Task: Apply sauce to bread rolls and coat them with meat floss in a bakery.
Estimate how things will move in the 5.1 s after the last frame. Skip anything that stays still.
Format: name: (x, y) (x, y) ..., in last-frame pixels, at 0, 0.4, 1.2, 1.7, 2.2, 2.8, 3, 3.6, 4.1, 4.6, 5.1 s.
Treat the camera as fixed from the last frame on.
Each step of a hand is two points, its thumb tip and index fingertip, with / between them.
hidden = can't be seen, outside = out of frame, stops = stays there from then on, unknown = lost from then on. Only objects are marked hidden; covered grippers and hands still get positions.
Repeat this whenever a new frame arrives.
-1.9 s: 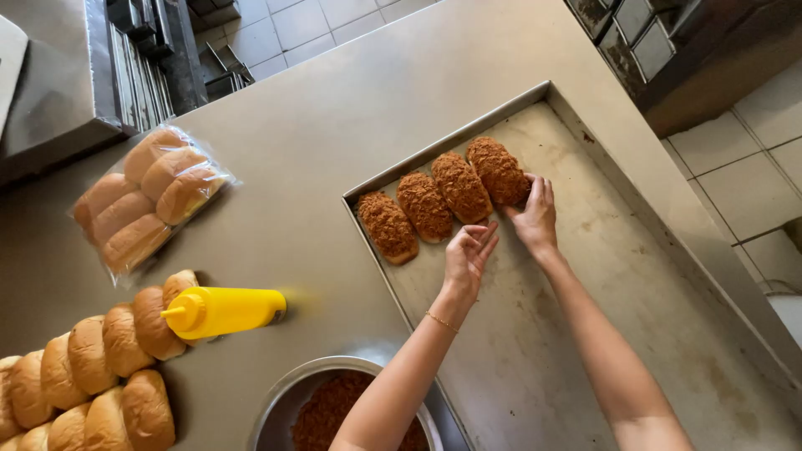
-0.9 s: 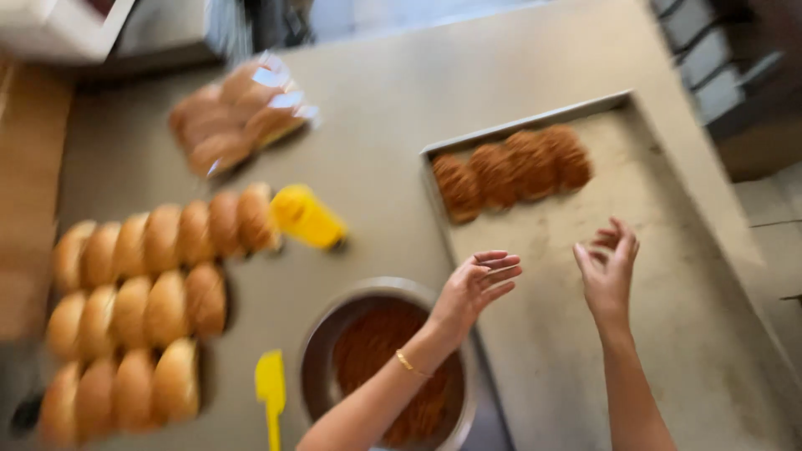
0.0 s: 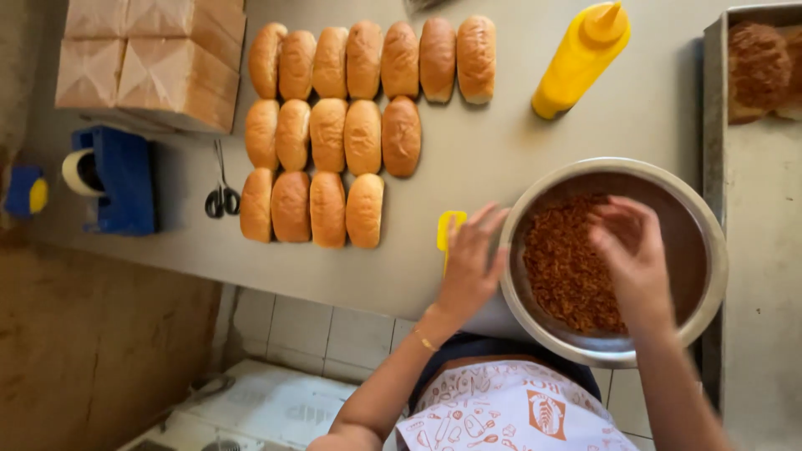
yellow squeeze bottle: (580, 60) (580, 60) (617, 142) (640, 193) (636, 219) (438, 134) (444, 126) (440, 131) (454, 170) (411, 130) (384, 109)
left hand: (508, 250)/(505, 211) (426, 268)/(418, 236) (316, 218)/(315, 192) (324, 223)/(323, 198) (359, 250)/(369, 224) (388, 258)/(393, 222) (383, 259)/(390, 226) (362, 253)/(376, 227) (349, 243)/(355, 216) (350, 242)/(355, 218) (347, 237)/(347, 220)
right hand: (602, 229)/(609, 198) (575, 76)/(524, 66) unknown

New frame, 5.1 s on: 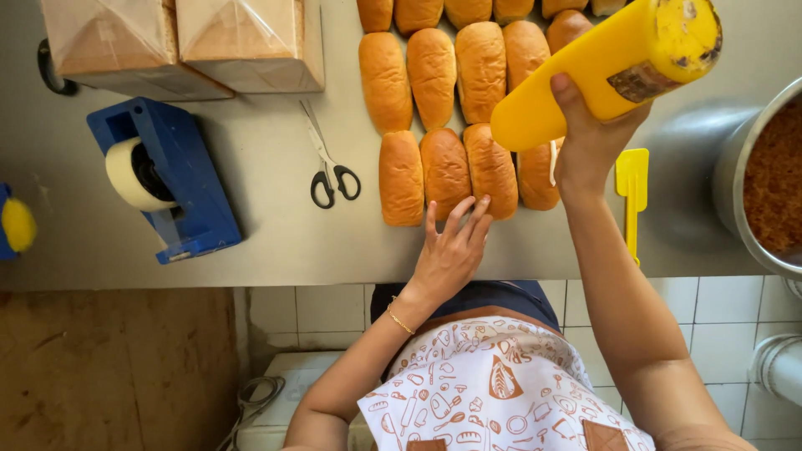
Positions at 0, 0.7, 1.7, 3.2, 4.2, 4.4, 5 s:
yellow squeeze bottle: (608, 73) (626, 151) outside (741, 67) (763, 70) stops
left hand: (483, 232)/(486, 213) (475, 231)/(483, 205) (483, 238)/(492, 208) (482, 233)/(492, 206) (474, 237)/(488, 215) (474, 240)/(490, 218) (471, 244)/(486, 219)
right hand: (559, 83)/(623, 61) (587, 164)/(658, 143) outside (787, 79)/(724, 90) (513, 240)/(533, 216) (482, 238)/(524, 202) (482, 229)/(521, 200)

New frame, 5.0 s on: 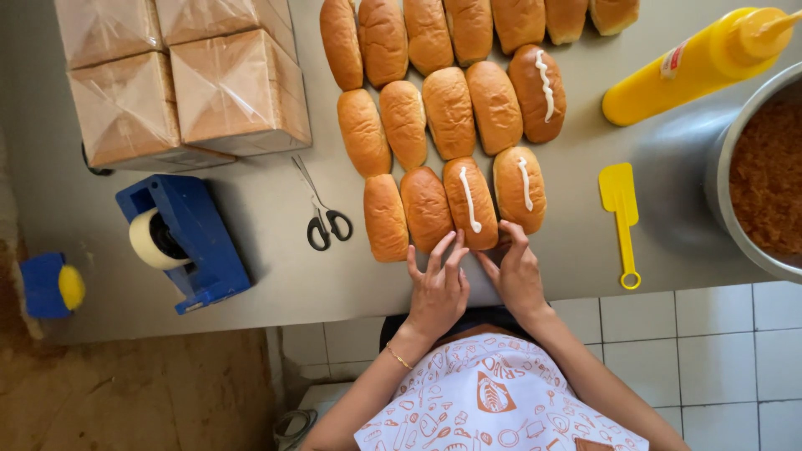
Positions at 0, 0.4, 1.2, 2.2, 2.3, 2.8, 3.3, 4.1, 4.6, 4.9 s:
yellow plastic spatula: (622, 218) (622, 218) (622, 218) (622, 218) (622, 218) (622, 218) (615, 250) outside outside outside
golden bread roll: (520, 190) (520, 190) (520, 190) (520, 190) (520, 190) (582, 229) (559, 243) (758, 280) outside outside
left hand: (459, 270)/(468, 245) (457, 270)/(467, 245) (450, 269)/(459, 241) (452, 270)/(461, 253) (455, 274)/(465, 264) (520, 258)/(524, 229) (515, 205)/(556, 220) (700, 238)/(723, 216) outside outside/(800, 223)
right hand: (475, 253)/(506, 221) (477, 257)/(510, 223) (479, 250)/(506, 217) (515, 258)/(566, 232) (504, 244)/(569, 210) (551, 267)/(639, 241) (593, 286)/(626, 270) outside outside outside

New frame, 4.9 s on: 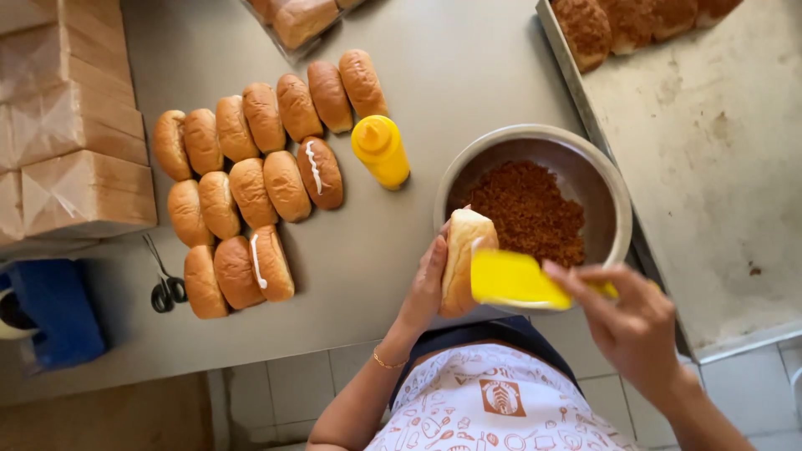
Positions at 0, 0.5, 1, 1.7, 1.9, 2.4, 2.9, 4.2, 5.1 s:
yellow plastic spatula: (545, 284) (521, 276) (503, 301) (505, 263) (519, 275) (493, 282) (510, 270) (510, 266) (539, 262)
golden bread roll: (466, 261) (445, 261) (450, 243) (454, 243) (449, 249) (463, 239) (468, 243) (469, 238) (464, 257)
left hand: (440, 242)/(462, 216) (425, 226)/(469, 218) (425, 210)/(464, 214) (429, 216)/(466, 218) (427, 217)/(465, 223) (444, 209)/(480, 222) (450, 217)/(483, 238) (448, 210)/(483, 234) (455, 218)/(489, 250)
right hand: (580, 282)/(555, 272) (547, 284)/(528, 266) (528, 303)/(506, 288) (536, 266)/(512, 248) (547, 288)/(524, 262) (520, 278)/(497, 267) (536, 256)/(505, 251) (535, 247)/(504, 242) (556, 248)/(537, 243)

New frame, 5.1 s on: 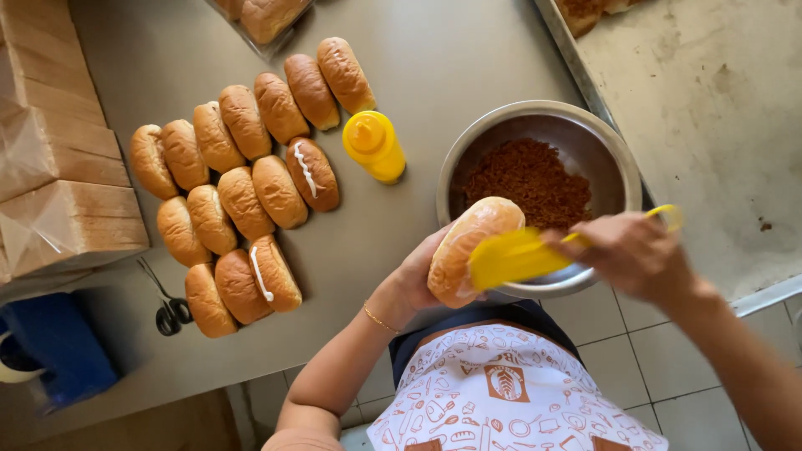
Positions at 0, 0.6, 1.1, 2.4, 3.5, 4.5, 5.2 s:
yellow plastic spatula: (551, 249) (598, 224) (593, 219) (607, 224) (597, 218) (576, 249) (448, 294)
golden bread roll: (472, 251) (469, 245) (472, 259) (468, 272) (472, 253) (463, 233) (355, 237)
left hand: (458, 212)/(497, 240) (463, 212)/(499, 238) (464, 219)/(501, 244) (459, 240)/(485, 239) (473, 222)/(509, 243) (460, 220)/(489, 213) (336, 231)/(366, 196)
right hand: (567, 232)/(548, 231) (620, 212)/(605, 205) (625, 205)/(596, 199) (645, 221)/(601, 206) (614, 213)/(593, 203) (599, 249)/(584, 233) (474, 327)/(458, 308)

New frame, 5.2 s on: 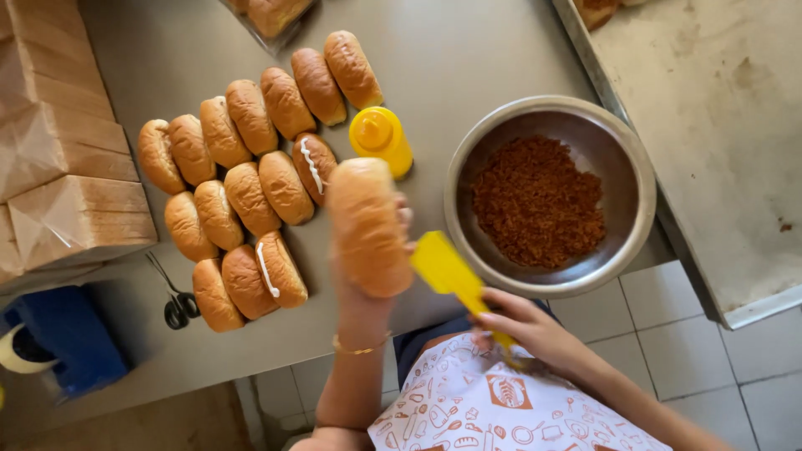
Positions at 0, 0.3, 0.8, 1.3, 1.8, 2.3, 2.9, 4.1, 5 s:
yellow plastic spatula: (462, 286) (429, 267) (444, 239) stops
golden bread roll: (368, 227) (384, 245) (462, 218) (506, 221) (543, 226) (559, 231) (562, 234) (550, 230) (553, 224)
left hand: (350, 220)/(379, 186) (351, 228)/(397, 213) (429, 203)/(463, 192) (471, 209)/(495, 201) (511, 204)/(542, 200) (529, 205)/(559, 208) (533, 204)/(567, 209) (525, 198)/(555, 204) (526, 194)/(553, 194)
right hand: (488, 320)/(470, 300) (440, 295)/(440, 269) (523, 241)/(537, 195) (560, 234)/(562, 209) (592, 210)/(587, 194) (597, 205)/(583, 191) (585, 203)/(583, 198) (612, 164)/(608, 144) (589, 206)/(591, 194)

